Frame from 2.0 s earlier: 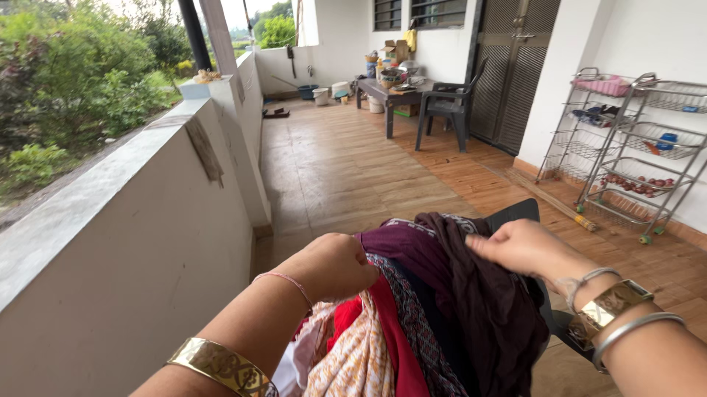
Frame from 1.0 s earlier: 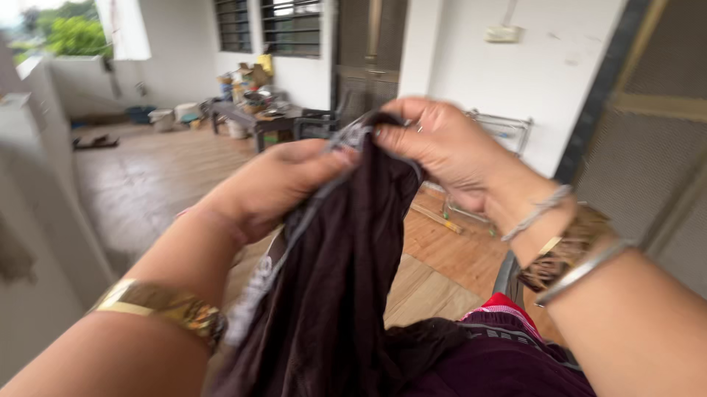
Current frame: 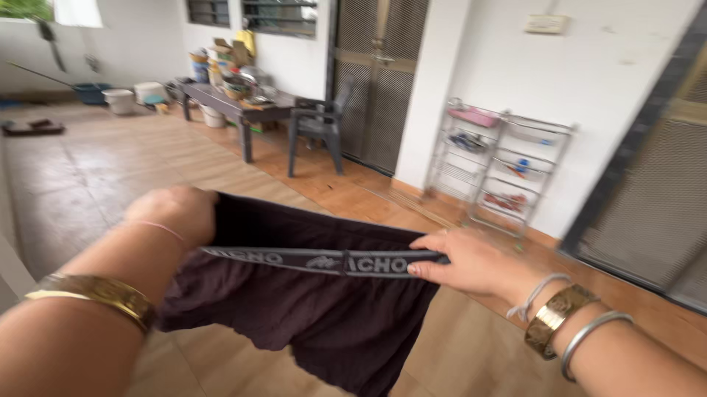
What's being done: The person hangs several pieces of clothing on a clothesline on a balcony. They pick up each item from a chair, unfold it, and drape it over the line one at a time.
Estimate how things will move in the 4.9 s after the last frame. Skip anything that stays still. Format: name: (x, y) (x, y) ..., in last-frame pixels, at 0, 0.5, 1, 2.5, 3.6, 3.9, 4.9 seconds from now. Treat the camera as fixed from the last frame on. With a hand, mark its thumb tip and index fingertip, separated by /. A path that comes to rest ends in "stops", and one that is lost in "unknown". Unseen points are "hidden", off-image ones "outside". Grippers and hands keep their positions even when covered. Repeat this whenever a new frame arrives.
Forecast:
dark brown boxer shorts: (309, 292) (252, 227) (172, 172) (97, 103) outside outside (3, 108)
left hand: (202, 214)/(213, 207) (168, 213)/(139, 229) (143, 89)/(170, 127) (50, 95)/(34, 100) outside outside (6, 123)/(2, 134)
right hand: (411, 271)/(412, 248) (310, 200)/(318, 182) (192, 139)/(196, 139) (123, 60)/(126, 65) outside outside outside

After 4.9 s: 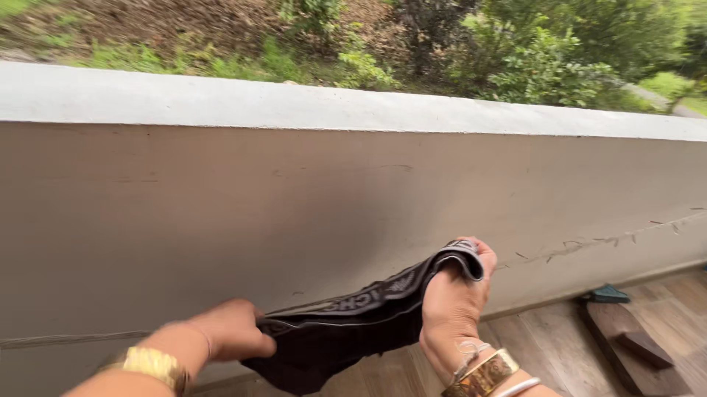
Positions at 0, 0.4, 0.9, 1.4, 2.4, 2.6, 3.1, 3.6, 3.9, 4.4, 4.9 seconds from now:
dark brown boxer shorts: (353, 328) (377, 249) (339, 367) (322, 341) (361, 337) (375, 332) (401, 332) (424, 325) (298, 347) hidden hidden
left hand: (266, 350)/(255, 344) (264, 377)/(279, 359) (274, 332)/(273, 355) (245, 318)/(247, 347) (253, 374)/(240, 377) (260, 382)/(242, 377) (245, 377)/(268, 364) (246, 363)/(277, 343) outside/(192, 372) unknown
right hand: (459, 248)/(463, 241) (283, 245)/(268, 203) (433, 288)/(432, 295) (409, 285)/(407, 291) (436, 276)/(432, 278) (451, 277)/(454, 272) (296, 384)/(280, 348) (328, 375)/(301, 340) (309, 343)/(303, 317) outside unknown

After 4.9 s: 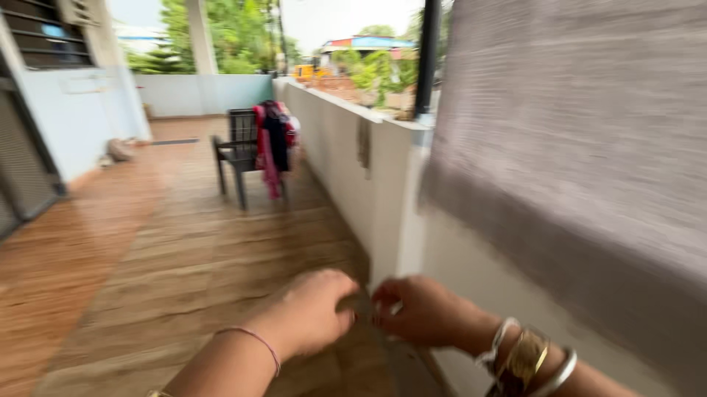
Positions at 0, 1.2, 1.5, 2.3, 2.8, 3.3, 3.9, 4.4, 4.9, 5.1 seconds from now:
purple boxer shorts: (271, 109) (271, 109) (271, 109) (271, 109) (310, 107) (304, 97) (309, 139) (309, 155) (301, 174) (304, 178)
left hand: (353, 316)/(356, 286) (277, 124)/(269, 102) (280, 123)/(274, 105) (278, 107)/(276, 96) (272, 110)/(269, 102) (296, 111)/(299, 110) (324, 123)/(329, 121) (342, 127)/(344, 131) (316, 170)/(331, 179) (331, 161)/(343, 176)
right hand: (375, 316)/(378, 300) (296, 133)/(306, 111) (297, 119)/(305, 103) (308, 114)/(312, 117) (317, 117)/(321, 116) (307, 81)/(307, 78) (322, 111)/(323, 113) (293, 151)/(310, 152) (283, 160)/(302, 136) (270, 162)/(283, 127)

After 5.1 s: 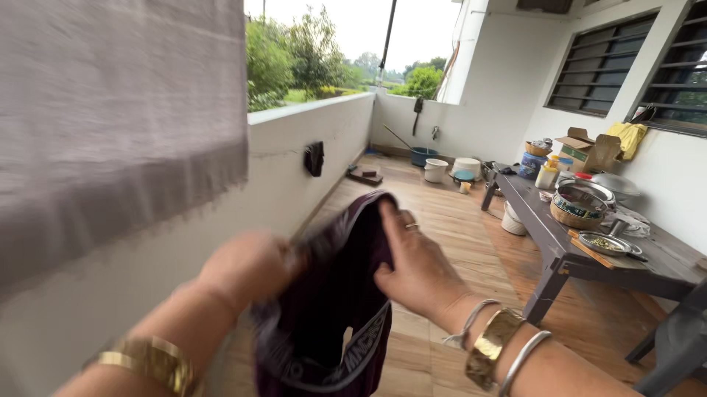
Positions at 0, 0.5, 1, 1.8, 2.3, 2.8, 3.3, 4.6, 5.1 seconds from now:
purple boxer shorts: (326, 303) (357, 215) (356, 182) (367, 152) (372, 140) (364, 133) (362, 138) (363, 151) (358, 136)
left hand: (300, 257)/(287, 266) (308, 139)/(316, 146) (312, 133)/(308, 139) (323, 136)/(323, 137) (343, 132)/(349, 134) (342, 153)/(342, 156) (339, 167)/(320, 165) (352, 158)/(352, 166) (354, 162)/(351, 165)
right hand: (385, 270)/(384, 201) (426, 223)/(417, 230) (421, 199)/(414, 199) (405, 147)/(407, 148) (405, 120)/(400, 129) (370, 115)/(366, 116) (366, 119)/(366, 120) (354, 158)/(353, 159) (360, 137)/(360, 134)

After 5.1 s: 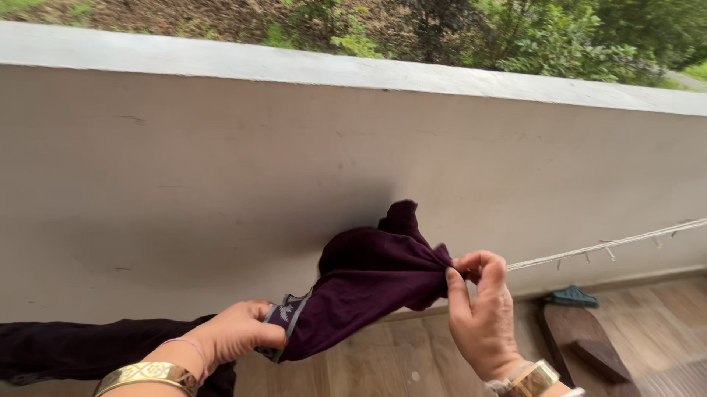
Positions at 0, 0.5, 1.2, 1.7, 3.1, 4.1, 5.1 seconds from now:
purple boxer shorts: (365, 281) (374, 333) (343, 329) (353, 335) (295, 273) hidden hidden
left hand: (281, 342)/(288, 335) (299, 347)/(299, 344) (297, 323)/(285, 332) (270, 319)/(258, 327) outside unknown
right hand: (447, 277)/(462, 265) (313, 359)/(311, 307) (361, 308)/(363, 301) (420, 275)/(429, 282) outside unknown

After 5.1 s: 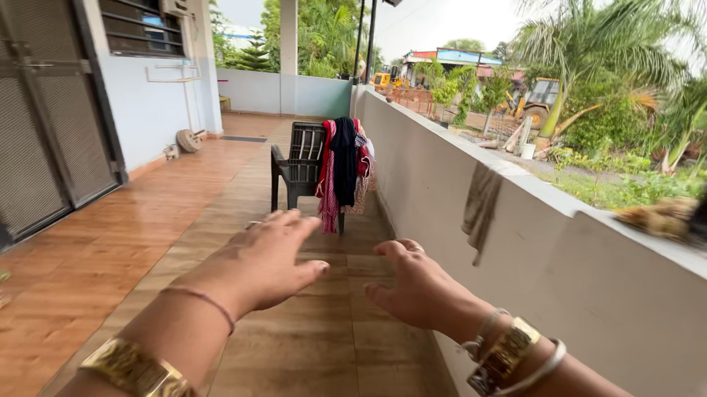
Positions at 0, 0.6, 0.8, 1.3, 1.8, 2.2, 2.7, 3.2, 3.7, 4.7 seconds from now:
navy blue garment: (345, 161) (345, 161) (345, 161) (345, 161) (345, 161) (345, 161) (345, 161) (345, 144) (344, 137) (334, 110)
left hand: (320, 268)/(312, 220) (316, 166)/(311, 142) (323, 156)/(323, 139) (327, 142)/(323, 127) (332, 131)/(329, 125) (327, 129)/(325, 127) (338, 139)/(340, 150) (343, 137)/(345, 140) (350, 114)/(353, 115) (347, 94)/(353, 96)
right hand: (369, 291)/(384, 250) (348, 189)/(362, 169) (332, 168)/(348, 156) (342, 151)/(348, 142) (359, 129)/(362, 131) (355, 137)/(360, 137) (363, 123)/(366, 127) (350, 125)/(356, 135) (351, 120)/(362, 129) (347, 118)/(365, 122)

